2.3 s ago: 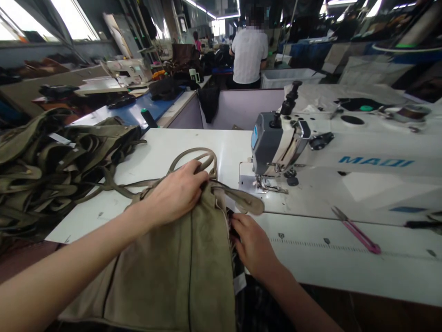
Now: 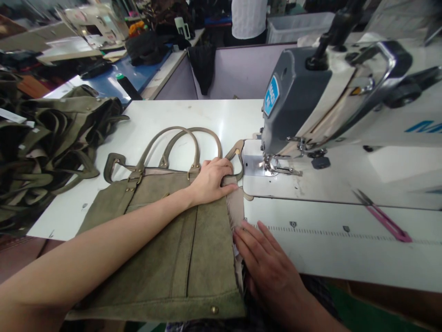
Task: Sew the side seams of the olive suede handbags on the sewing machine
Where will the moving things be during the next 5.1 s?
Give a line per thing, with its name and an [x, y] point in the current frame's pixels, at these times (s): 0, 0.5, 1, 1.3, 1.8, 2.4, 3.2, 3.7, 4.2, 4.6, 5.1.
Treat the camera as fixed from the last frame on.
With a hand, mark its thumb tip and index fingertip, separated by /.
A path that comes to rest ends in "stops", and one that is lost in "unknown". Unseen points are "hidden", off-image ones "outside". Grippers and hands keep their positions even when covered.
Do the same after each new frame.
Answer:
olive suede handbag: [169, 244] [174, 252] [210, 203] [208, 205] [209, 203] [210, 186] [203, 207] [205, 209] [205, 210] [205, 211] [202, 207]
left hand: [237, 187]/[233, 181] [242, 190]/[236, 185] [260, 158]/[260, 155] [260, 160]/[260, 157] [260, 159]/[258, 157] [257, 148]/[258, 143] unknown
right hand: [253, 261]/[233, 237] [256, 260]/[240, 250] [282, 213]/[262, 207] [283, 218]/[262, 210] [280, 217]/[262, 206] [280, 209]/[257, 197] [285, 229]/[257, 213] [280, 263]/[261, 252] [286, 270]/[271, 264] [281, 264]/[265, 261] [277, 270]/[262, 264]

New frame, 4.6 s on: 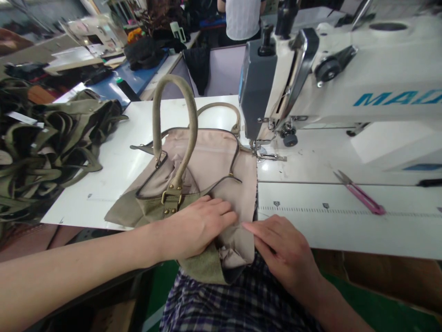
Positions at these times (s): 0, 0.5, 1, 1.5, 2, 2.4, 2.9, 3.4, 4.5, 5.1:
olive suede handbag: [192, 191] [190, 189] [190, 191] [195, 174] [201, 154] [201, 138] [160, 184] [192, 186] [190, 179] [188, 189]
left hand: [218, 229]/[231, 229] [217, 226]/[250, 200] [219, 225]/[251, 204] [241, 210]/[253, 194] [240, 181]/[242, 182] [242, 165]/[213, 168] [249, 263]/[272, 237] [260, 215]/[277, 204] [227, 159]/[247, 148] [232, 252]/[242, 225]
right hand: [257, 232]/[243, 230] [255, 238]/[243, 235] [257, 249]/[242, 239] [266, 231]/[250, 225] [261, 200]/[252, 197] [258, 182]/[248, 181] [261, 173]/[247, 168] [239, 216]/[232, 213] [259, 197]/[244, 196] [262, 243]/[249, 247]

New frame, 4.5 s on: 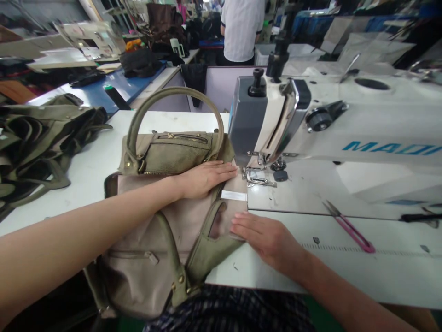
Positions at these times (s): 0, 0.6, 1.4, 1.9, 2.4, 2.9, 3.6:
olive suede handbag: [173, 207] [168, 222] [171, 215] [171, 206] [179, 190] [182, 185] [184, 160]
left hand: [216, 183]/[238, 172] [214, 305]/[228, 267] [229, 211]/[240, 201] [223, 207]/[240, 197] unknown
right hand: [248, 232]/[231, 230] [249, 296]/[234, 301] [243, 294]/[231, 284] [250, 275]/[239, 272] [253, 234]/[243, 232] [256, 232]/[239, 221] [255, 211]/[241, 191]

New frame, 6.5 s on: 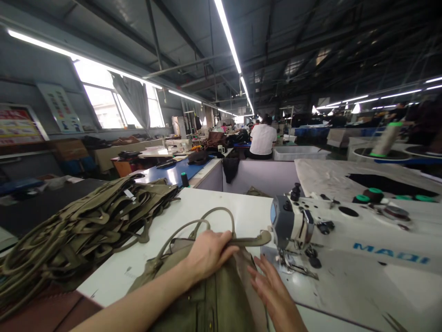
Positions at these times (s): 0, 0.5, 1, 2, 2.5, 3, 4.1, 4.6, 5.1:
olive suede handbag: [197, 295] [194, 299] outside [188, 327] [189, 327] [217, 253] [224, 291] [229, 279] [218, 301]
left hand: [236, 249]/[227, 250] [235, 260]/[253, 260] [247, 271]/[233, 272] [254, 272]/[250, 264] [252, 270]/[247, 264] [269, 241]/[267, 234] [277, 253]/[276, 245] [262, 272]/[277, 284] outside
right hand: [261, 272]/[253, 256] outside/[242, 312] outside outside outside [272, 300]/[258, 296] outside/[275, 320] outside outside

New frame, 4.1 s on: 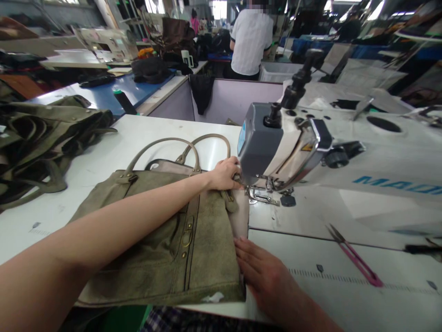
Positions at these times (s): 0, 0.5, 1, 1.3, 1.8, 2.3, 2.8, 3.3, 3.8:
olive suede handbag: [169, 235] [169, 229] [145, 260] [155, 291] [156, 284] [157, 268] [155, 267] [161, 245] [178, 203]
left hand: [241, 187]/[241, 179] [218, 212]/[234, 220] outside outside [201, 313]/[229, 279] [213, 274]/[250, 249] [232, 286]/[249, 265] [239, 258]/[246, 238] [238, 279]/[227, 249]
right hand: [246, 265]/[224, 256] [250, 287]/[221, 271] [242, 294]/[217, 275] [252, 315]/[239, 293] [257, 306]/[238, 306] [254, 318]/[241, 310] outside/[240, 316] [262, 295]/[243, 282] [252, 256]/[238, 248]

